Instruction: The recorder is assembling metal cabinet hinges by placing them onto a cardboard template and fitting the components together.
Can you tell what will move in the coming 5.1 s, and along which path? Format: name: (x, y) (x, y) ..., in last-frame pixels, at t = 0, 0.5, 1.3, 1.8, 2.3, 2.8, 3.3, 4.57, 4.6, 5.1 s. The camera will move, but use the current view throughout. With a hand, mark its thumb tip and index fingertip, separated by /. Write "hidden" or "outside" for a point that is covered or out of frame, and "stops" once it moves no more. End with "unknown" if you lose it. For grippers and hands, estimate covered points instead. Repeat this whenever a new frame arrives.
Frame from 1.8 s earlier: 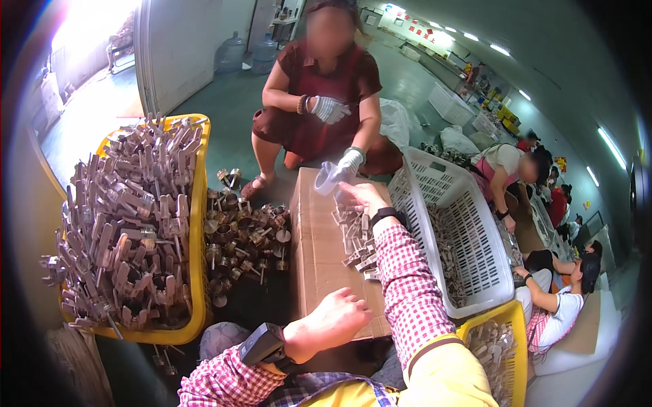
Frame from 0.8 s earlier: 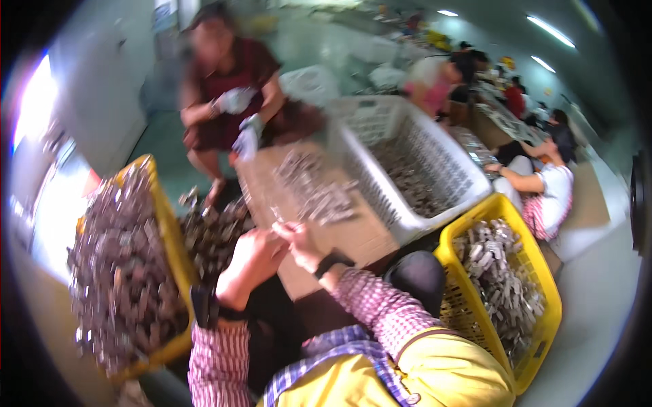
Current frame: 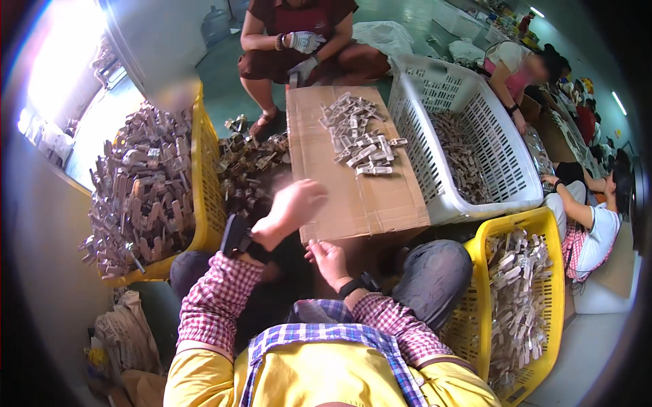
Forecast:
flat metal hinge arm: hidden hidden hidden (308, 194) (284, 198) (300, 220) stops
flat metal hinge arm: hidden hidden hidden (365, 202) (365, 202) (365, 202) (365, 202) (293, 201) stops
bunch of metal hinge arms: (374, 155) (387, 155) (369, 178) (361, 177) stops
left hand: (324, 202)/(324, 193) (409, 161)/(408, 140) (379, 193)/(382, 189) (296, 202)/(296, 196) (273, 213)/(273, 210) (284, 217)/(286, 217) (286, 221)/(286, 219) (279, 204)/(280, 202) (281, 204)/(281, 202) (285, 204)/(285, 203)

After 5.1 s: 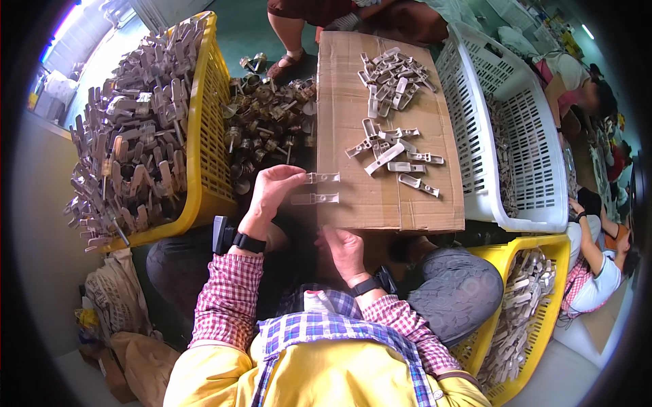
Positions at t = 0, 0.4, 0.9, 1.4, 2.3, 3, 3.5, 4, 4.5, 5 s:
flat metal hinge arm: (406, 167) (406, 167) (406, 167) (367, 157) (318, 157) stops
flat metal hinge arm: (369, 129) (369, 129) (369, 129) (369, 129) (369, 129) (379, 131) (316, 131) (318, 136) stops
left hand: (304, 176)/(304, 173) (304, 176)/(303, 172) (391, 164)/(384, 146) (355, 141)/(350, 131) (301, 152)/(302, 151) (384, 130)/(377, 124) (297, 131)/(299, 129) (302, 137)/(303, 134) stops

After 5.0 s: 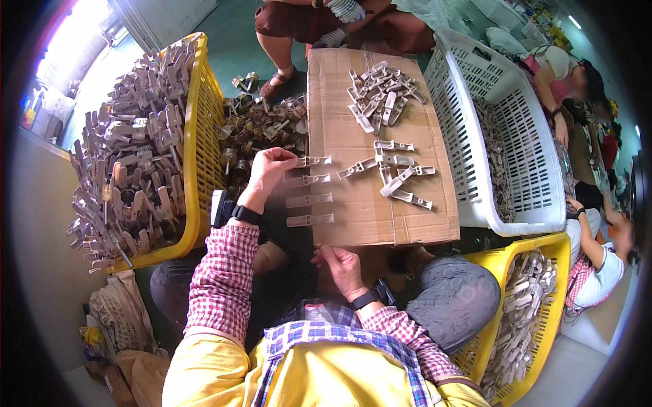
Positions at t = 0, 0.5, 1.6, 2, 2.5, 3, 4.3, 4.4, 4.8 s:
flat metal hinge arm: (357, 169) (363, 163) (310, 142) (312, 145) (306, 146) stops
flat metal hinge arm: (361, 119) (361, 119) (361, 119) (361, 119) (368, 117) (309, 119) (306, 132) stops
strip of clear tape: (312, 209) hidden (313, 199) (313, 199) (313, 197) (313, 196) (315, 192) (306, 192) (319, 200)
left hand: (298, 159)/(297, 155) (375, 170)/(375, 160) (301, 140)/(301, 138) (303, 140)/(302, 141) (370, 133)/(375, 127) (293, 112)/(291, 110) (276, 120)/(280, 124) (260, 146)/(260, 145) (293, 164)/(295, 156)

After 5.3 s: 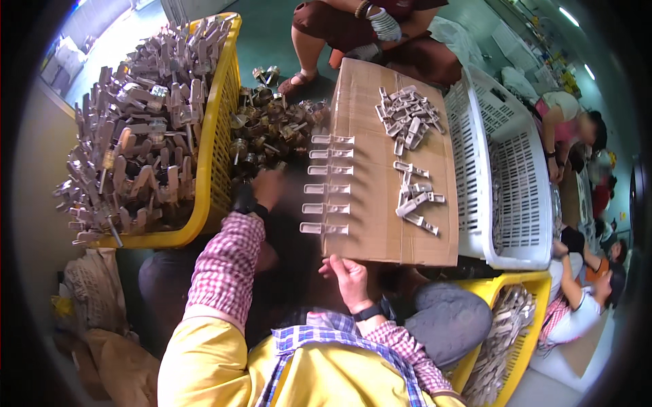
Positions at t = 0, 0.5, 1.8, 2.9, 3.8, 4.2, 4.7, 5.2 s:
round metal hub with stem: (271, 183) (342, 214) (348, 215) (356, 158) (358, 154) (356, 151) (357, 121) (354, 103)
left hand: (281, 181)/(280, 179) (331, 232)/(334, 224) (345, 233)/(339, 225) (350, 187)/(361, 154) (355, 167)/(367, 138) (353, 158)/(355, 139) (359, 133)/(359, 109) (355, 114)/(363, 90)
right hand: (334, 257)/(325, 262) (337, 257)/(327, 260) (353, 233)/(354, 203) (349, 181)/(346, 151) (383, 136)/(384, 113) (340, 158)/(358, 125) (353, 132)/(359, 108) (358, 99)/(354, 95)

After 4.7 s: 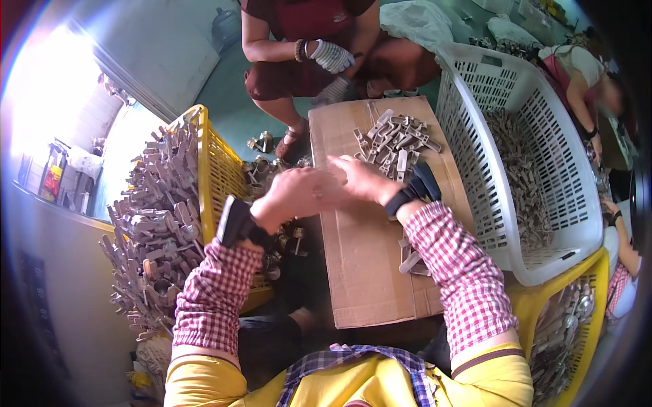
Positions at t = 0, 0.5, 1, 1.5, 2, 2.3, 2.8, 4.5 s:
round metal hub with stem: (328, 189) (318, 171) (322, 144) (322, 154) (322, 174) (321, 188) (321, 173) (314, 182)
left hand: (330, 205)/(325, 175) (322, 184)/(321, 152) (314, 163)/(320, 127) (329, 163)/(316, 137) (328, 233)/(331, 192) (320, 200)/(319, 175) (319, 176)/(324, 149) (315, 135)/(297, 123)
right hand: (329, 203)/(329, 169) (319, 166)/(319, 157) (330, 159)/(328, 136) (320, 168)/(323, 140) (335, 230)/(334, 201) (326, 207)/(326, 166) (317, 159)/(318, 154) (338, 175)/(330, 165)

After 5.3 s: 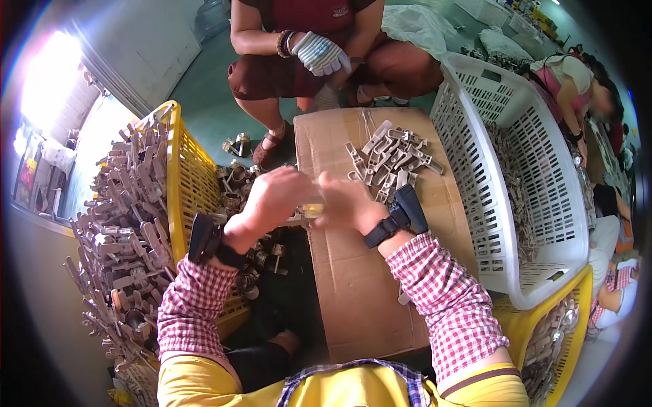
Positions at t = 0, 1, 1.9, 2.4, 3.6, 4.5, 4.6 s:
round metal hub with stem: (311, 209) (310, 209) outside hidden hidden hidden hidden
left hand: (304, 198)/(313, 188) (300, 228)/(308, 204) outside (453, 375)/(472, 353) outside/(399, 400) (332, 379)/(326, 363) (337, 373)/(331, 360)
right hand: (316, 226)/(329, 182) (323, 226)/(324, 204) outside unknown

